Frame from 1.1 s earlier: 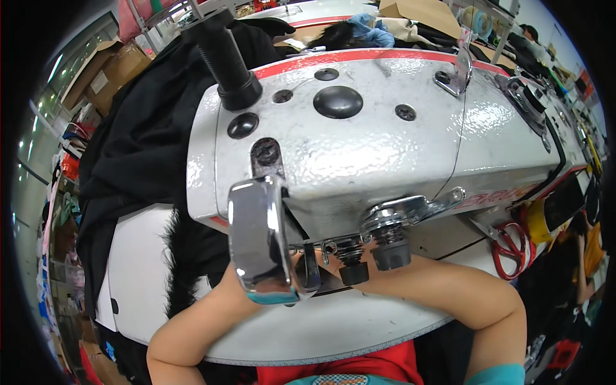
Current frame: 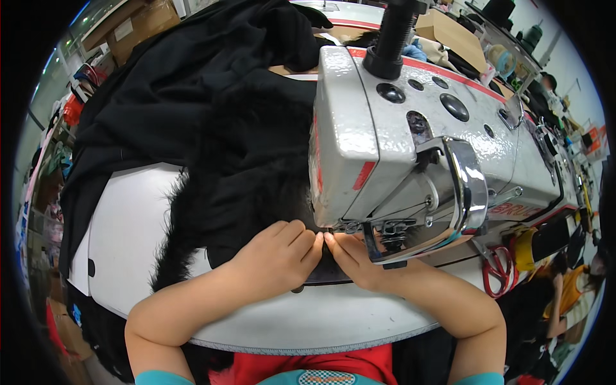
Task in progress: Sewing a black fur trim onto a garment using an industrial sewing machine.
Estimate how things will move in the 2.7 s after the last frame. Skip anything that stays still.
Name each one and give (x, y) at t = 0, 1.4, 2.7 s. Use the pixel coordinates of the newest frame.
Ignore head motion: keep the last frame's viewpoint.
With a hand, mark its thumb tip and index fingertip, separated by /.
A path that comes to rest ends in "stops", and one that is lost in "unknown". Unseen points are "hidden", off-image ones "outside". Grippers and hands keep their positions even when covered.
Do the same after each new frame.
black garment with fur trim: (221, 144) (208, 124) (214, 125)
left hand: (303, 263)/(318, 241) (304, 247)/(308, 240) (305, 247)/(313, 236)
right hand: (350, 241)/(344, 228) (369, 250)/(368, 241) (362, 251)/(361, 250)

